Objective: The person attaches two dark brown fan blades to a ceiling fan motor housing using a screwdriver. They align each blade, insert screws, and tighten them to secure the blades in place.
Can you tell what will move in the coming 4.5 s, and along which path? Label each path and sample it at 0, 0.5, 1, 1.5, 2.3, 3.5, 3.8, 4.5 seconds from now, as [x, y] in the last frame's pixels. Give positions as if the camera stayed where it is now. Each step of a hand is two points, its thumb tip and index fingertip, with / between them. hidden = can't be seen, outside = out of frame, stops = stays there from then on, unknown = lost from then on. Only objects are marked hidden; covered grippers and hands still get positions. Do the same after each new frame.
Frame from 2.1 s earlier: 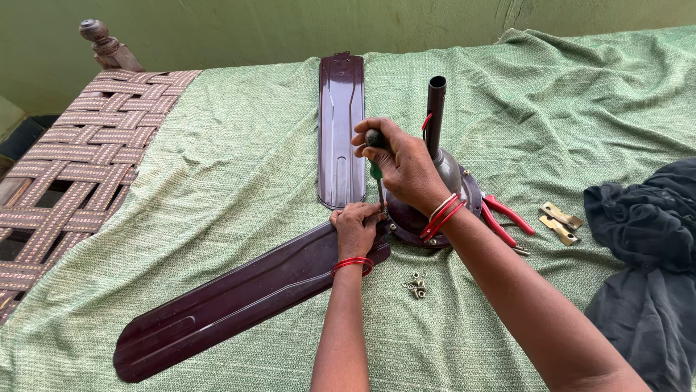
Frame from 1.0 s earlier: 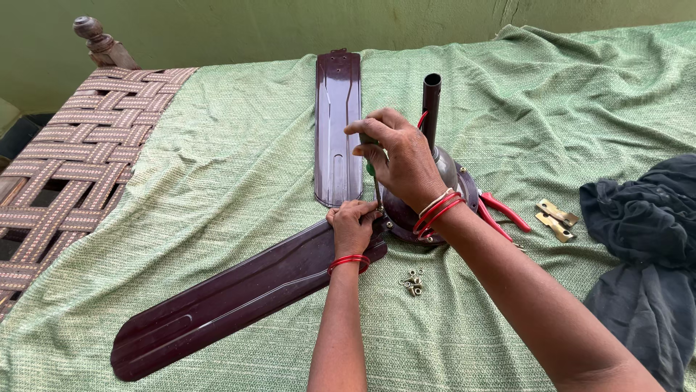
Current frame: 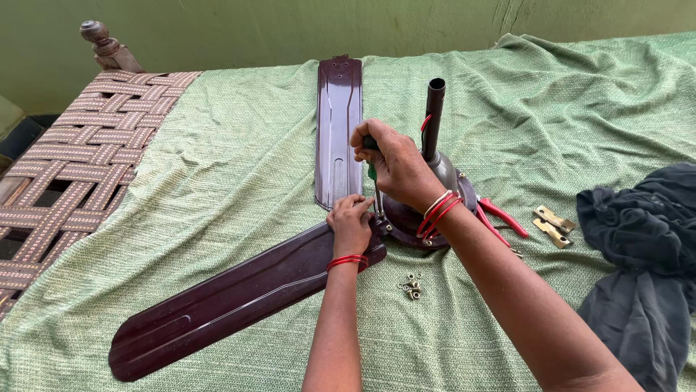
left hand: [371, 216]/[374, 202] [390, 242]/[372, 216] [388, 243]/[373, 220] [385, 231]/[372, 203] [371, 216]/[374, 207] stops
right hand: [373, 157]/[359, 147] [367, 153]/[361, 145] [364, 155]/[360, 148] [350, 157]/[351, 137] [355, 153]/[351, 146] [350, 163]/[367, 148] [346, 171]/[362, 147] [354, 166]/[348, 144]

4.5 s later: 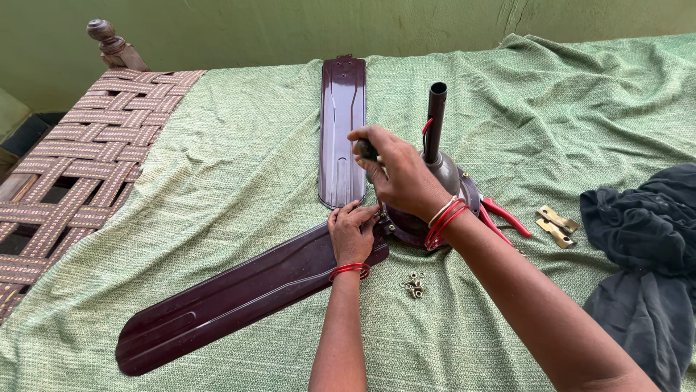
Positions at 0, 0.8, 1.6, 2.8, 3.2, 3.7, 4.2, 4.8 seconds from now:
right hand: [360, 163]/[354, 142] [360, 165]/[365, 143] [367, 166]/[357, 137] [370, 161]/[365, 135] [366, 161]/[363, 137] [366, 156]/[359, 134] [356, 161]/[357, 144] [375, 159]/[356, 142]

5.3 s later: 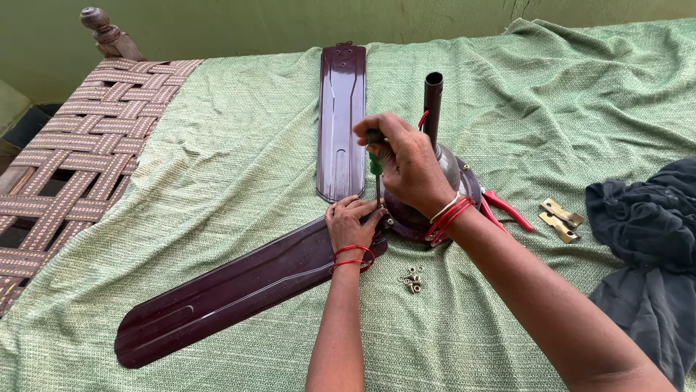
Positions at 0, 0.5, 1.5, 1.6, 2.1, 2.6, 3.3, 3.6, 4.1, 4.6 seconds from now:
green-handled screwdriver: [376, 167] [380, 167] [438, 216] [444, 220] [447, 219] [447, 217] [437, 197] [434, 214] [424, 233] [422, 246]
left hand: [387, 211]/[380, 203] [387, 212]/[379, 203] [371, 203]/[378, 198] [371, 204]/[379, 199] [370, 203]/[381, 201] [372, 202]/[381, 199] [377, 200]/[386, 203] [385, 205]/[387, 203] [377, 212]/[378, 210] [392, 207]/[386, 201]
right hand: [375, 147]/[362, 131] [376, 145]/[366, 132] [426, 192]/[408, 171] [426, 193]/[415, 177] [423, 190]/[421, 175] [424, 189]/[423, 171] [425, 173]/[428, 157] [418, 188]/[417, 168] [392, 230]/[386, 216] [395, 256]/[398, 245]

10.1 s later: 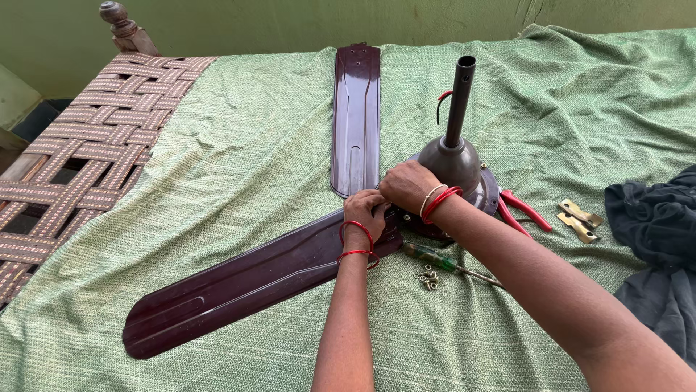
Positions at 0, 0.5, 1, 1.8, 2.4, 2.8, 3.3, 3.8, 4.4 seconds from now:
right hand: [390, 194]/[399, 195] [390, 192]/[401, 194] [391, 195]/[401, 195] [393, 194]/[404, 198] [391, 195]/[400, 196] [392, 197]/[403, 199] [393, 196]/[403, 200] [388, 193]/[395, 190] [430, 261]/[442, 251]

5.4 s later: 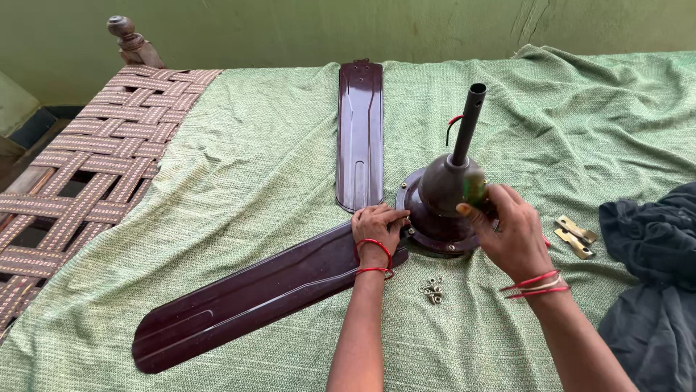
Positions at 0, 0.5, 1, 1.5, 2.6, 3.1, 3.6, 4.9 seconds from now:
green-handled screwdriver: [472, 194] [463, 200] [444, 199] [438, 193] [429, 185] [428, 183] [445, 183] [459, 277]
small metal screw: [409, 216] [404, 215] [400, 212] [400, 212] [402, 213] [403, 213] [397, 208] [399, 218]
left hand: [408, 218]/[408, 213] [405, 216]/[404, 214] [397, 212]/[402, 208] [397, 214]/[400, 209] [397, 216]/[398, 207] [400, 219]/[402, 210] [394, 207]/[396, 201] [404, 245]/[392, 216]
right hand: [459, 213]/[473, 197] [452, 204]/[464, 192] [439, 204]/[449, 191] [432, 196]/[442, 184] [419, 192]/[427, 181] [418, 191]/[425, 179] [433, 189]/[442, 171] [435, 324]/[438, 270]

